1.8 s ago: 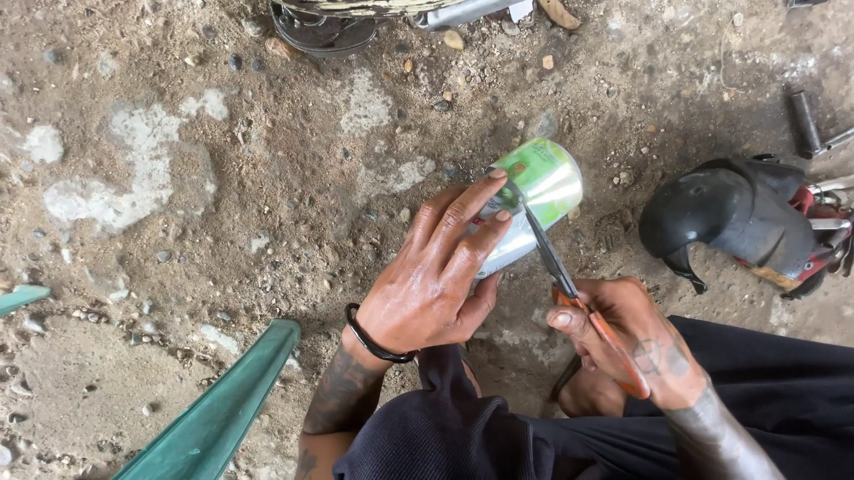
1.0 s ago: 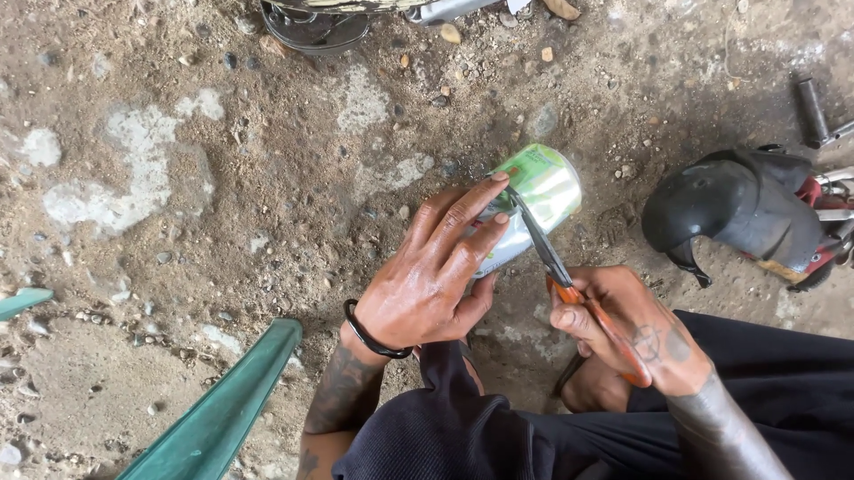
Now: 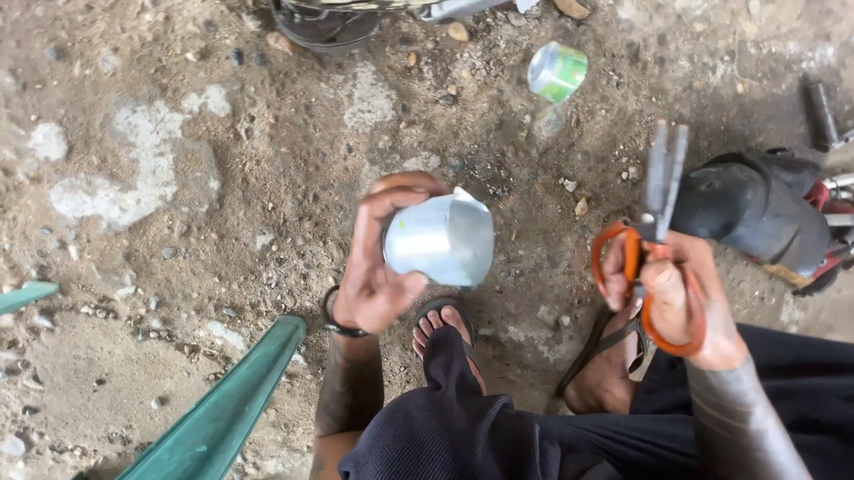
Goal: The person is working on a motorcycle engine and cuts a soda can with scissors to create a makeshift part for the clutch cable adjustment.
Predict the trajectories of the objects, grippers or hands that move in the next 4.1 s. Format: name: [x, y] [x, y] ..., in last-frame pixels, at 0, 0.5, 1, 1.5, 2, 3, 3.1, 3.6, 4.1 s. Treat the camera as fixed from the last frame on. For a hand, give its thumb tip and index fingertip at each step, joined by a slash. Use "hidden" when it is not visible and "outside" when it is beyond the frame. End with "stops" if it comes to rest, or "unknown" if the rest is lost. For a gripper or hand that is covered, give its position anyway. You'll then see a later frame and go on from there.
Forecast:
orange-handled scissors: [651, 233] [659, 203] [602, 203] [607, 195] [586, 215] [676, 221] [657, 206] [588, 236] [592, 226]
white and green soda can body: [439, 240] [460, 243] [480, 248] [473, 242] [487, 246] [464, 261] [471, 260] [490, 264] [492, 252]
left hand: [426, 275]/[423, 202] [421, 246]/[456, 192] [460, 259]/[476, 193] [452, 246]/[471, 185] [474, 255]/[484, 197] [426, 258]/[479, 196] [436, 260]/[484, 199] [467, 254]/[491, 200] [454, 216]/[499, 199]
right hand: [644, 270]/[611, 281] [571, 238]/[601, 231] [534, 226]/[564, 212] [530, 221]/[561, 211] [539, 232]/[559, 222] [596, 266]/[626, 264] [572, 251]/[595, 235] [555, 236]/[566, 232] [550, 236]/[578, 228]

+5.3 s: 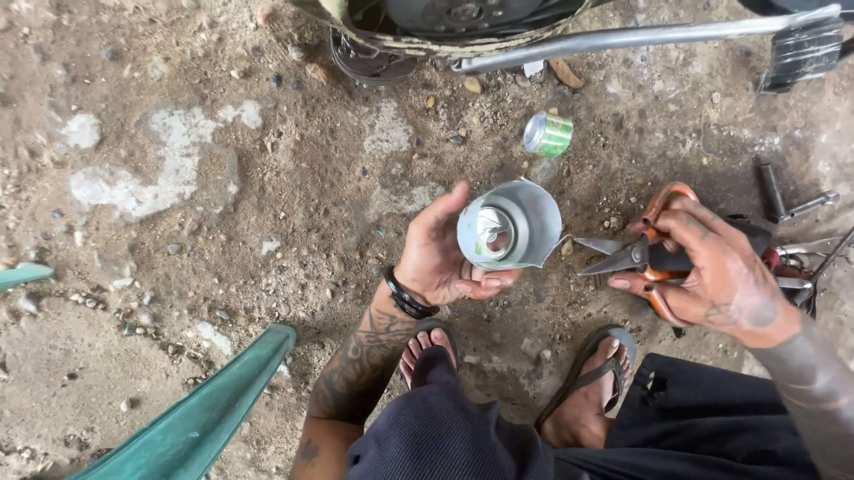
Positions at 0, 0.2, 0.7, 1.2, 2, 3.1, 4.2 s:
orange-handled scissors: [638, 255] [676, 237] [688, 191] [810, 184] [732, 223] [714, 231] [774, 229]
white and green soda can body: [508, 228] [520, 214] [598, 176] [686, 141] [655, 186] [653, 194] [645, 160]
left hand: [462, 183]/[516, 245] [481, 160]/[563, 226] [549, 110]/[646, 215] [665, 52]/[711, 173] [630, 121]/[681, 223] [625, 126]/[685, 228] [594, 99]/[679, 169]
right hand: [617, 290]/[649, 242] [651, 277]/[687, 210] [697, 224]/[724, 139] outside/[842, 143] [749, 259]/[782, 187] [766, 250]/[769, 237] [799, 194]/outside

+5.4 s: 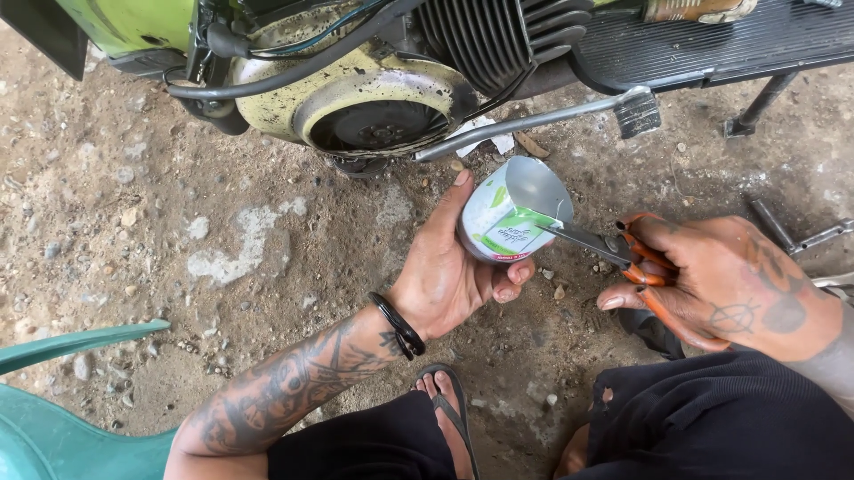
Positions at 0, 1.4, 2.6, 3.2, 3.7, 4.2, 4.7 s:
orange-handled scissors: [618, 251] [624, 261] [619, 268] [625, 270] [623, 270] [630, 269] [621, 275]
white and green soda can body: [515, 211] [528, 222] [533, 232] [535, 232] [541, 236] [537, 230] [542, 239]
left hand: [464, 174]/[545, 207] [474, 184]/[553, 227] [477, 192]/[556, 237] [479, 193]/[561, 232] [485, 198]/[566, 235] [477, 199]/[565, 230] [481, 205]/[565, 239]
right hand: [630, 272]/[678, 286] [646, 298]/[681, 302] [640, 292]/[657, 299] [649, 307]/[652, 292] [633, 305]/[650, 292] [641, 304]/[657, 307] [628, 303]/[646, 279]

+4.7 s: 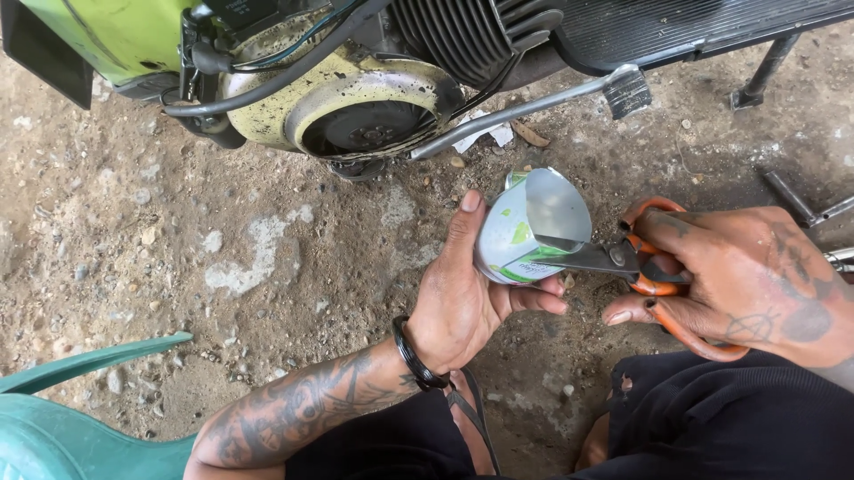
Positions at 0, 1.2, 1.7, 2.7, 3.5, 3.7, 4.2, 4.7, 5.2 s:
orange-handled scissors: [621, 259] [618, 259] [619, 255] [683, 261] [647, 282] [642, 284] [639, 286] [703, 261] [670, 267]
white and green soda can body: [532, 228] [529, 230] [525, 224] [510, 220] [519, 244] [516, 247] [517, 249] [509, 179] [511, 194]
left hand: [468, 199]/[557, 227] [462, 204]/[556, 231] [459, 199]/[547, 216] [480, 200]/[521, 227] [499, 192]/[504, 252] [497, 194]/[488, 257] [501, 195]/[488, 262] [480, 187]/[486, 165] [472, 227]/[481, 162]
right hand: [630, 287]/[647, 262] [643, 293]/[668, 277] [646, 280]/[671, 265] [666, 306]/[664, 247] [630, 331]/[681, 303] [627, 330]/[675, 311] [621, 335]/[675, 309] [678, 297]/[690, 297] [644, 315]/[695, 291]

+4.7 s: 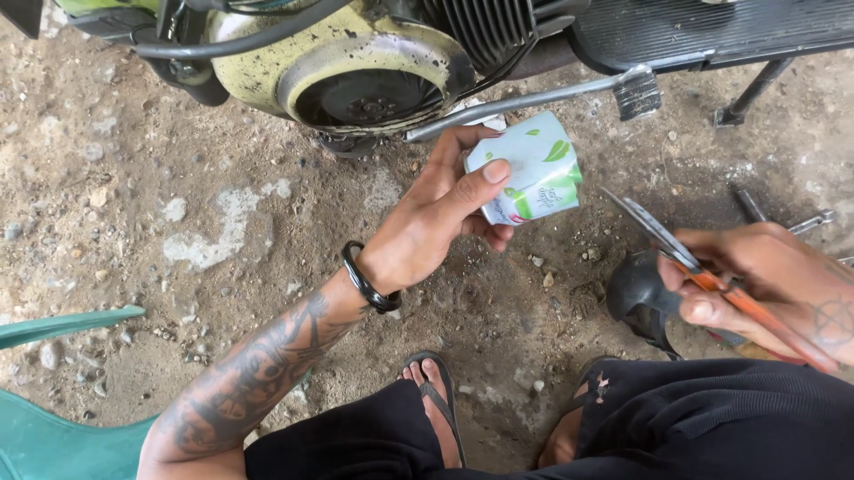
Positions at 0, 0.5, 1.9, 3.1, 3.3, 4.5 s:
orange-handled scissors: [697, 269] [664, 274] [632, 249] [631, 267] stops
white and green soda can body: [526, 169] [520, 185] [525, 213] [528, 227] [528, 230] [481, 180]
thin green and silver can strip: hidden hidden [618, 223] [607, 238] [611, 243] [558, 196]
left hand: [500, 174]/[499, 153] [491, 216]/[501, 148] [521, 238]/[508, 196] [518, 256]/[518, 200] [519, 257]/[518, 202] [474, 204]/[469, 151]
right hand: [671, 303]/[679, 303] [635, 318]/[686, 298] [612, 311]/[671, 279] [623, 323]/[680, 301] [615, 338]/[676, 301] [656, 262]/[661, 291]

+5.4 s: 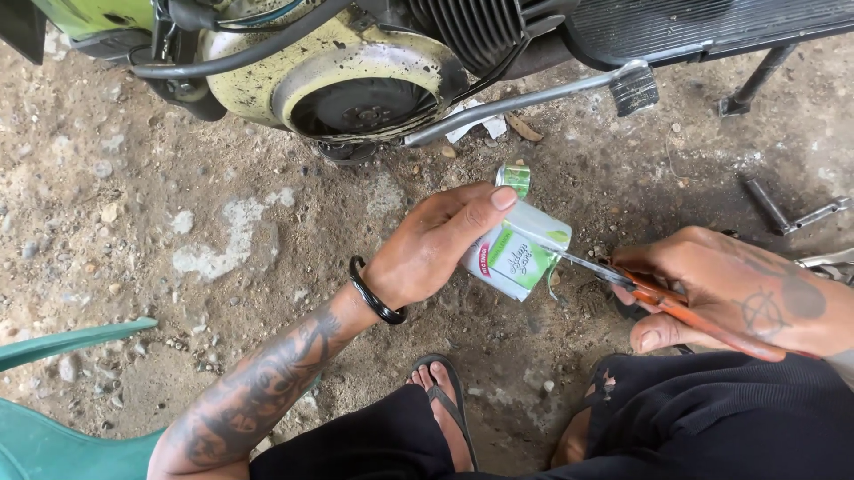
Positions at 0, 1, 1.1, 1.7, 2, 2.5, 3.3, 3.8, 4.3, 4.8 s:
orange-handled scissors: [627, 281] [623, 284] [621, 284] hidden hidden hidden [787, 199] outside outside outside
white and green soda can body: [516, 248] [519, 242] [518, 242] [529, 225] [596, 249] [582, 214] [582, 214] [582, 214] hidden hidden
thin green and silver can strip: [551, 277] [545, 281] [548, 302] hidden hidden hidden [730, 218] outside outside outside
left hand: [503, 199]/[518, 239] [502, 187]/[522, 234] [501, 187]/[522, 235] [528, 251]/[513, 213] [583, 269]/[593, 233] [482, 356]/[474, 349] [687, 239]/[683, 243] [804, 205]/[793, 202] outside [813, 89]/[828, 79]
right hand: [616, 350]/[647, 313] [605, 332]/[662, 313] [605, 334]/[661, 313] unknown

